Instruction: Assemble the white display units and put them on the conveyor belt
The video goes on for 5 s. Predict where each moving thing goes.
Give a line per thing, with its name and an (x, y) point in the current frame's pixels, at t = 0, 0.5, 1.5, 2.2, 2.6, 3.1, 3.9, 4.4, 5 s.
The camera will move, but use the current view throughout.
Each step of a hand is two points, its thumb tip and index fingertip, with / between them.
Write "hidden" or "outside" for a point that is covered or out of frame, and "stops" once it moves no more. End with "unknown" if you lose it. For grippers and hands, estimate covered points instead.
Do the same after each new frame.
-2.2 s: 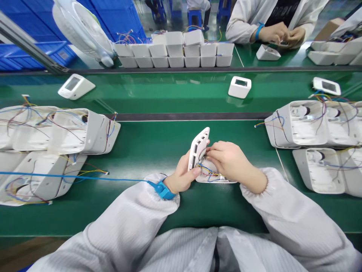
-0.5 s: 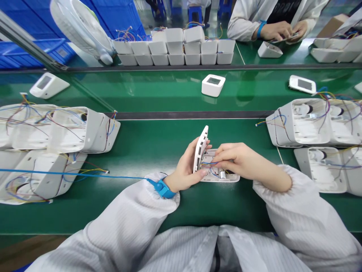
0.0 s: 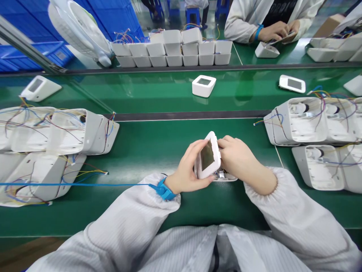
white display front panel: (208, 156) (219, 164) (211, 161) (213, 166) (210, 161) (208, 157) (202, 155) stops
white wired base housing: (222, 171) (219, 169) (208, 149) (209, 154) (206, 149) (204, 144) (201, 146) stops
left hand: (214, 179)/(208, 141) (217, 189)/(223, 154) (203, 153)/(204, 149) (206, 161)/(209, 155) (201, 154)/(204, 149) (198, 149)/(202, 147) (205, 159)/(187, 129) (207, 157)/(189, 136) (205, 155)/(189, 134)
right hand: (217, 154)/(216, 159) (218, 139)/(213, 137) (214, 142)/(210, 135) (213, 143)/(214, 147) (215, 141)/(212, 133) (213, 140)/(210, 136) (205, 158)/(204, 141) (204, 156)/(203, 142) (205, 154)/(204, 140)

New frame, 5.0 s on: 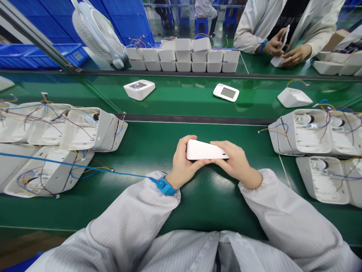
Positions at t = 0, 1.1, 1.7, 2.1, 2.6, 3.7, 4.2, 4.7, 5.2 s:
white display front panel: (207, 158) (63, 96) stops
white wired base housing: (205, 150) (162, 98) stops
white display front panel: (226, 93) (205, 90) (182, 123) (171, 147) (176, 148) (179, 159) (178, 158) (183, 164) (183, 166)
white wired base housing: (294, 97) (294, 97) (294, 97) (294, 97) (253, 91) (206, 176) stops
left hand: (210, 159)/(195, 137) (205, 153)/(207, 144) (187, 136)/(192, 130) (190, 145)/(197, 136) (194, 144)/(197, 138) (199, 160)/(207, 145) (202, 165)/(209, 146) (206, 176)/(214, 150) (208, 174)/(215, 149)
right hand: (210, 158)/(209, 145) (209, 100)/(212, 95) (211, 121)/(205, 121) (214, 119)/(214, 117) (240, 101)/(247, 94) (246, 154)/(239, 155) (217, 158)/(218, 163) (221, 153)/(222, 155) (214, 161)/(217, 165)

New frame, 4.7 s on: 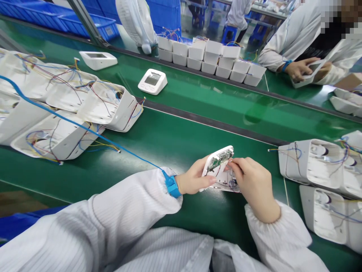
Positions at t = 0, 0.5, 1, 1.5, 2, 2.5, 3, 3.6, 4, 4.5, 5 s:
white display front panel: (217, 165) (217, 167) (218, 168) (219, 169) (219, 170) (218, 170) (231, 156) (229, 157) (222, 164) (219, 162) (223, 163)
left hand: (218, 181)/(227, 157) (220, 180)/(229, 156) (220, 178)/(230, 160) (219, 180)/(228, 173) (219, 179)/(228, 173) (220, 178)/(227, 174) (219, 163)/(222, 146) (224, 183)/(220, 142) (218, 194)/(225, 149) (216, 193)/(226, 154) (219, 193)/(230, 157)
right hand: (232, 162)/(231, 164) (225, 168)/(226, 173) (225, 168)/(227, 173) (224, 169)/(235, 152) (226, 168)/(232, 151) (226, 168)/(231, 151) (236, 168)/(228, 169) (232, 163)/(233, 161) (230, 172)/(228, 175) (221, 167)/(223, 167) (221, 168)/(222, 172)

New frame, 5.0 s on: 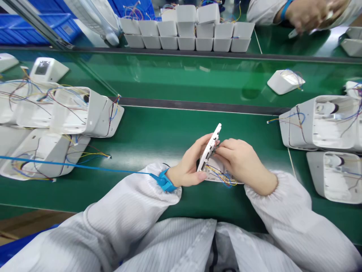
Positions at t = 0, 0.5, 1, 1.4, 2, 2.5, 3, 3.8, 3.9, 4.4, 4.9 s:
white wired base housing: (221, 172) (221, 172) (221, 172) (221, 172) (221, 172) (228, 165) stops
left hand: (208, 181)/(218, 140) (204, 176)/(212, 138) (204, 177)/(213, 139) (205, 174)/(215, 140) (211, 174)/(218, 138) (212, 178)/(216, 138) stops
right hand: (214, 153)/(217, 156) (215, 151)/(217, 154) (215, 152)/(216, 154) (216, 151)/(217, 155) (217, 151)/(218, 156) (229, 149)/(226, 146) (221, 175)/(222, 177) (228, 166)/(222, 168) (227, 169)/(221, 172) (226, 168)/(219, 164) (220, 191)/(233, 191)

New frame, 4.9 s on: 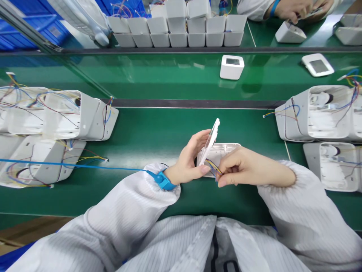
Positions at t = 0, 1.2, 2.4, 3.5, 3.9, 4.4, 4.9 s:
white display front panel: (209, 143) (218, 149) (227, 162) (215, 162) (215, 162) (215, 155) (207, 128)
white wired base housing: (222, 159) (228, 167) (228, 167) (213, 148) (213, 146) (212, 137) (214, 110)
left hand: (210, 174)/(211, 132) (220, 181)/(212, 134) (224, 186)/(228, 145) (211, 157)/(213, 150) (211, 156)/(214, 148) (206, 147)/(211, 140) (192, 131)/(195, 123)
right hand: (217, 187)/(231, 186) (224, 150)/(222, 155) (224, 131)/(221, 130) (218, 143)/(221, 138) (222, 139)/(220, 136) (217, 138)/(217, 131) (213, 144)/(213, 132)

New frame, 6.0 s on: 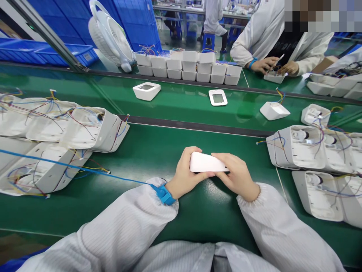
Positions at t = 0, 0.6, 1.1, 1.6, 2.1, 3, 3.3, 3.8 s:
white display front panel: (208, 170) (176, 120) (126, 95) stops
white wired base housing: (207, 162) (178, 126) (128, 100) stops
white display front panel: (218, 97) (218, 97) (204, 97) (194, 135) (195, 152) (194, 155) (208, 160) (210, 164)
white wired base housing: (274, 111) (274, 111) (274, 111) (274, 111) (242, 104) (217, 183) stops
left hand: (215, 175)/(201, 152) (209, 162)/(208, 149) (203, 156)/(205, 149) (195, 145)/(196, 137) (183, 142)/(201, 143) (188, 163)/(202, 148) (205, 175)/(211, 152) (206, 179)/(214, 157)
right hand: (213, 170)/(210, 156) (218, 119)/(215, 127) (190, 108)/(193, 104) (205, 134)/(206, 127) (234, 113)/(240, 107) (244, 193)/(236, 177) (235, 189)/(227, 185) (220, 170)/(215, 169)

